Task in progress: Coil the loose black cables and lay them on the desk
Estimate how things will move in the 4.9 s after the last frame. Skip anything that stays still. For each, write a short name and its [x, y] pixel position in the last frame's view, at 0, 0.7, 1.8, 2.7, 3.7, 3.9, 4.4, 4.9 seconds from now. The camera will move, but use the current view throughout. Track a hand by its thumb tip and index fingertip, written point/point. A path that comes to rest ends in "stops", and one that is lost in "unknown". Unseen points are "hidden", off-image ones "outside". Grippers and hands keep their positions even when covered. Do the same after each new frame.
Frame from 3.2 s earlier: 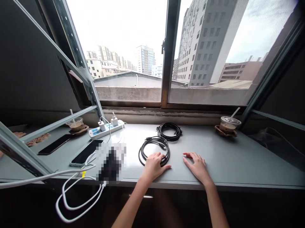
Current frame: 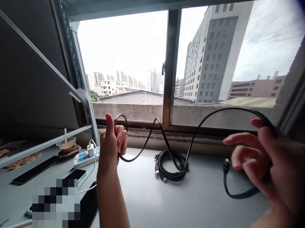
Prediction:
black cable: [174, 152] [180, 146] [175, 131] [172, 124] [180, 120] [179, 128] [183, 135] [183, 135]
left hand: [110, 113]/[118, 143] [190, 140]/[163, 151] [154, 118]/[145, 139] [157, 122]/[157, 137] [163, 117]/[164, 129] [165, 120]/[163, 130] [164, 118]/[160, 138] [165, 118]/[155, 142]
right hand: [257, 130]/[240, 124] [192, 122]/[181, 119] [186, 122]/[189, 121] [182, 124]/[181, 123] [197, 116]/[202, 110] [189, 120]/[200, 107] [198, 120]/[198, 113] [195, 122]/[194, 116]

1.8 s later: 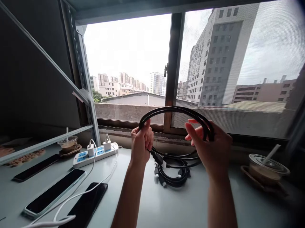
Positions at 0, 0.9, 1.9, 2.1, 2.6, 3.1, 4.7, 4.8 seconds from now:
black cable: [175, 134] [174, 127] [183, 122] [182, 131] [187, 138] [187, 139] [170, 151] [176, 152]
left hand: [153, 120]/[143, 142] [157, 124]/[157, 139] [164, 120]/[165, 132] [166, 122]/[163, 133] [164, 120]/[160, 141] [165, 120]/[155, 145] [172, 143]/[181, 150] [175, 142]/[172, 157]
right hand: [188, 125]/[190, 124] [183, 127]/[182, 126] [200, 119]/[205, 113] [191, 123]/[203, 110] [201, 123]/[201, 116] [198, 126]/[196, 119] unknown

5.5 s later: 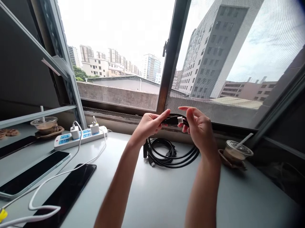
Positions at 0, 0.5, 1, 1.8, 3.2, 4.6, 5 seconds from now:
black cable: [172, 141] [177, 133] [171, 133] [177, 125] [169, 137] [162, 148] [162, 148]
left hand: [173, 110]/[158, 126] [179, 122]/[160, 129] [166, 122]/[159, 133] [165, 118]/[162, 123] [159, 135]/[157, 139] [142, 145]/[140, 147] [144, 146]/[141, 147]
right hand: [187, 109]/[178, 110] [188, 112]/[189, 107] [179, 114]/[182, 111] [184, 114]/[183, 108] [176, 130]/[176, 122] [182, 149]/[181, 149] [187, 147]/[186, 150]

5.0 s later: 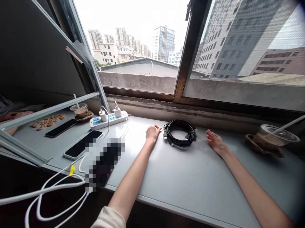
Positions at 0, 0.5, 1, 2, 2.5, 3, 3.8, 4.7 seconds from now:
left hand: [162, 128]/[158, 129] [162, 130]/[160, 134] [162, 132]/[161, 135] [161, 124]/[160, 126] [163, 128]/[162, 129] [162, 127]/[162, 129] [163, 129]/[162, 131] [163, 129]/[162, 131]

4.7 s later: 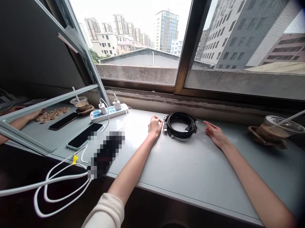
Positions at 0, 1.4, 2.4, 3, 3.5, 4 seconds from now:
left hand: [162, 122]/[162, 123] [160, 119]/[161, 120] [157, 118]/[159, 119] [175, 123]/[171, 124] [185, 137]/[180, 132] [184, 139]/[179, 133]
right hand: [205, 123]/[204, 123] [202, 125]/[202, 125] [201, 131]/[201, 132] stops

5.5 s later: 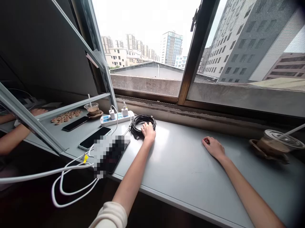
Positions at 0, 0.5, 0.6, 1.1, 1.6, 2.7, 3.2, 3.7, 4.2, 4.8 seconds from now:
black cable: [143, 124] [143, 123] [143, 121] [141, 111] [152, 126] [148, 127] [138, 110] [138, 98] [187, 143] [169, 123]
left hand: [154, 130]/[151, 126] [154, 123]/[154, 122] [152, 119]/[151, 118] [150, 116]/[150, 114] [166, 128]/[166, 126] [160, 131]/[158, 126] [145, 111]/[143, 111] [150, 116]/[150, 112] [193, 149]/[190, 151] [182, 115]/[183, 114]

